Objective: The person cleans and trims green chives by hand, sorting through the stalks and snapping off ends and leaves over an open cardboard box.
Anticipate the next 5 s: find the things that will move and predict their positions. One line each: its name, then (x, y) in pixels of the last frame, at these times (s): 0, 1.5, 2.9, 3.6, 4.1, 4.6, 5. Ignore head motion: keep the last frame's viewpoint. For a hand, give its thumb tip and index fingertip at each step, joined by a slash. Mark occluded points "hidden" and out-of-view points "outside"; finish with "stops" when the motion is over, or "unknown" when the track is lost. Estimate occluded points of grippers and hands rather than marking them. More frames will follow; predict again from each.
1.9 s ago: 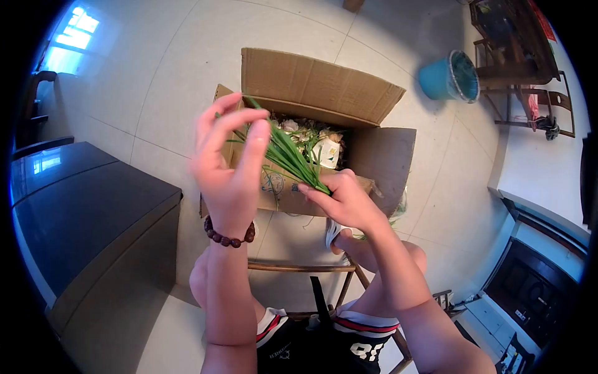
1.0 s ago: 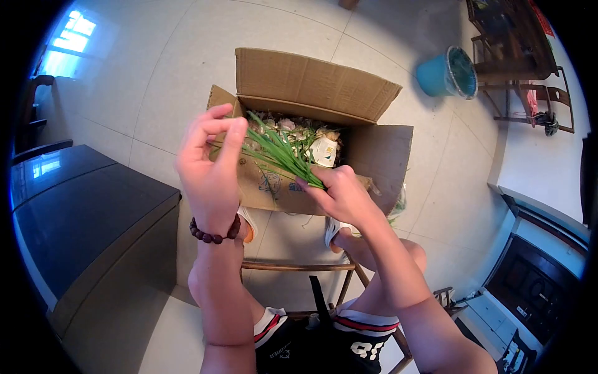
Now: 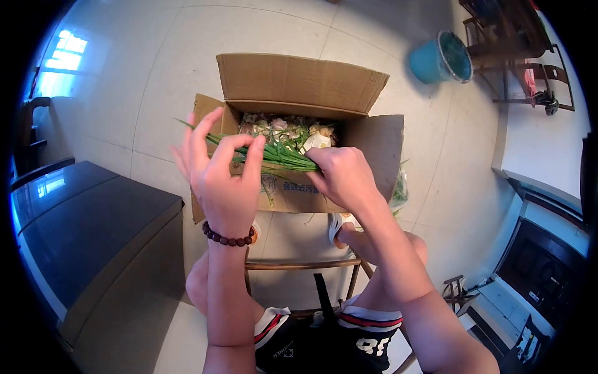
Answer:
bunch of green chives: (280, 157) (339, 115) (290, 135) (284, 145) (286, 142) stops
left hand: (255, 142)/(250, 139) (293, 176)/(296, 176) (266, 116)/(281, 102) (274, 118)/(280, 99) (271, 116)/(278, 100) (273, 124)/(275, 102) (275, 126)/(274, 107)
right hand: (309, 171)/(319, 165) (333, 134)/(340, 152) (306, 163)/(311, 154) (309, 171)/(317, 167) (319, 165)/(326, 162) (322, 162)/(329, 158) (324, 160)/(332, 157)

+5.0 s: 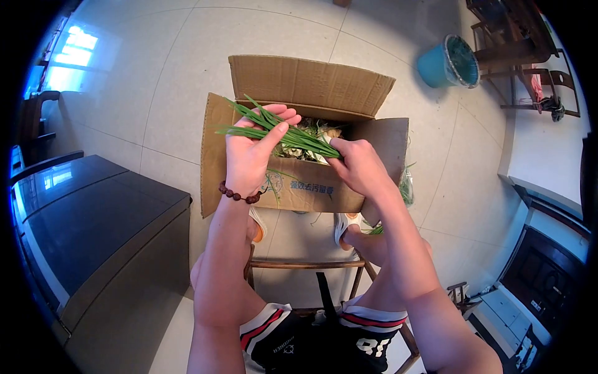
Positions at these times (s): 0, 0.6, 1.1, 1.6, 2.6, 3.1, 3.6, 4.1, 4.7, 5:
bunch of green chives: (299, 139) (298, 135) (297, 133) (309, 121) (322, 118) (330, 115) (352, 125) (368, 116) (363, 128) (369, 145)
left hand: (285, 124)/(284, 106) (269, 112)/(270, 109) (260, 109)/(264, 111) (228, 106)/(241, 101) (231, 106)/(243, 96) (253, 111)/(262, 104) (259, 121)/(269, 118) (267, 124)/(273, 116) (271, 115)/(287, 115) (249, 110)/(262, 108)
right hand: (331, 159)/(339, 156) (333, 157)/(340, 154) (335, 154)/(342, 151) (339, 146)/(343, 142) (350, 143)/(354, 139) (353, 139)/(357, 137) (373, 151)/(374, 142) (383, 146)/(385, 144) (386, 161)/(382, 155) (387, 175)/(384, 174)

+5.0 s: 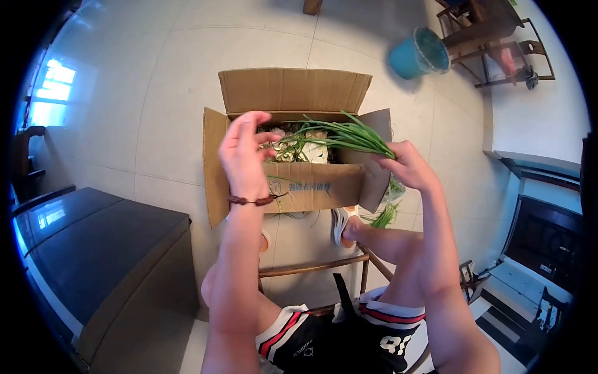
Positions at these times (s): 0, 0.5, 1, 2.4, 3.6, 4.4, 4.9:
bunch of green chives: (358, 137) (358, 122) (346, 130) (339, 142) (344, 136) (346, 136) (337, 147)
left hand: (249, 117)/(260, 114) (255, 118)/(277, 120) (262, 126)/(273, 127) (276, 133)/(279, 130) (270, 130)/(277, 125) (257, 127)/(261, 127) (278, 137)/(282, 126)
right hand: (379, 160)/(376, 160) (369, 148)/(378, 159) (362, 157)/(373, 166) (353, 166)/(367, 174) (357, 164)/(373, 174) (359, 165)/(375, 175) (352, 173)/(365, 179)

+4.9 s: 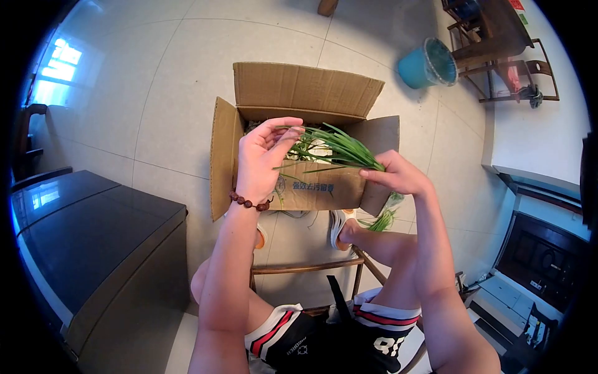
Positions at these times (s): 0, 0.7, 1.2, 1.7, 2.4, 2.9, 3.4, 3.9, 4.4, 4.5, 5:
bunch of green chives: (350, 149) (359, 135) (345, 132) (329, 133) (338, 132) (339, 131) (347, 129) (360, 121) (366, 120) (368, 119) (373, 118)
left hand: (294, 133)/(298, 123) (279, 124)/(279, 124) (317, 136)/(324, 138) (324, 142)/(320, 122) (323, 136)/(323, 121) (317, 130)/(317, 119) (305, 124)/(303, 125) (281, 112)/(299, 119) (286, 123)/(299, 112) stops
right hand: (362, 175)/(374, 182) (365, 162)/(378, 177) (348, 160)/(362, 179) (335, 162)/(348, 186) (344, 151)/(348, 184) (347, 148)/(351, 185) (353, 146)/(354, 179) (364, 140)/(364, 173) (371, 137)/(371, 170) (373, 136)/(372, 169) (378, 134)/(377, 166)

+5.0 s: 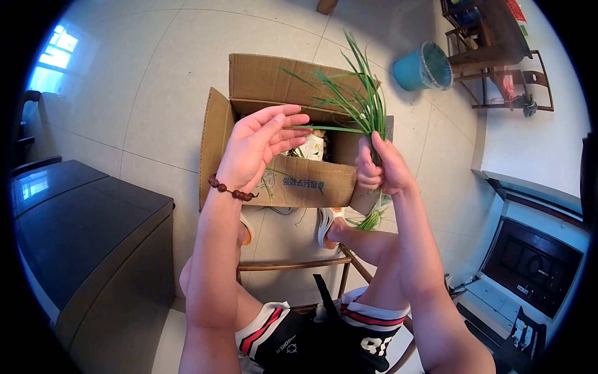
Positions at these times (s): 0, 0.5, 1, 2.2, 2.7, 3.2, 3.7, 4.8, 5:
bunch of green chives: (371, 116) (359, 125) (339, 130) (336, 135) (329, 129) (323, 135) (323, 133) (319, 161) (317, 160)
left hand: (281, 114)/(296, 107) (319, 136)/(323, 129) (318, 131)/(318, 115) (308, 129)/(306, 123) (274, 115)/(273, 112) (297, 116)/(290, 110) (308, 141)/(305, 135) (312, 163)/(311, 152) (309, 154)/(306, 147)
right hand: (375, 132)/(372, 164) (368, 143)/(364, 180) (347, 154)/(349, 190) (339, 156)/(344, 191) (328, 157)/(336, 177) (329, 160)/(340, 170) (330, 160)/(337, 164) (334, 170)/(343, 162) (333, 170)/(341, 162)

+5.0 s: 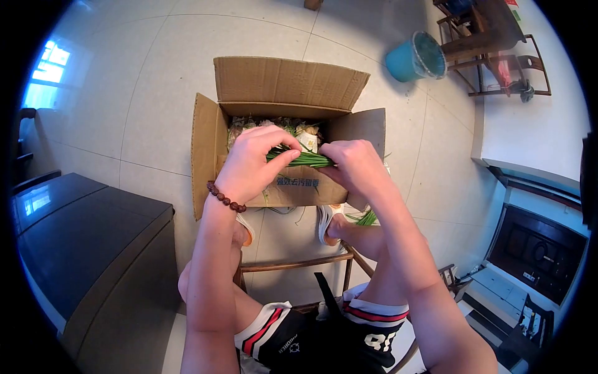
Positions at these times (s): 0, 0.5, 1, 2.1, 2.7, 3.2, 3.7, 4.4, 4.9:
bunch of green chives: (305, 159) (299, 153) (295, 145) (266, 139) (253, 140) (252, 138) (248, 138) (235, 130) (284, 126)
left hand: (295, 154)/(292, 147) (284, 132)/(281, 131) (239, 105)/(241, 108) (251, 113)/(264, 122) (227, 107)/(241, 113) (246, 99)/(262, 109) (243, 100)/(258, 109) (230, 96)/(244, 108) (303, 124)/(306, 126)
right hand: (323, 168)/(331, 159) (319, 168)/(328, 159) (324, 165)/(332, 161) (287, 170)/(285, 143) (300, 156)/(296, 151) (286, 164)/(280, 163) (297, 166)/(294, 160) (330, 158)/(323, 149) (280, 186)/(282, 169)

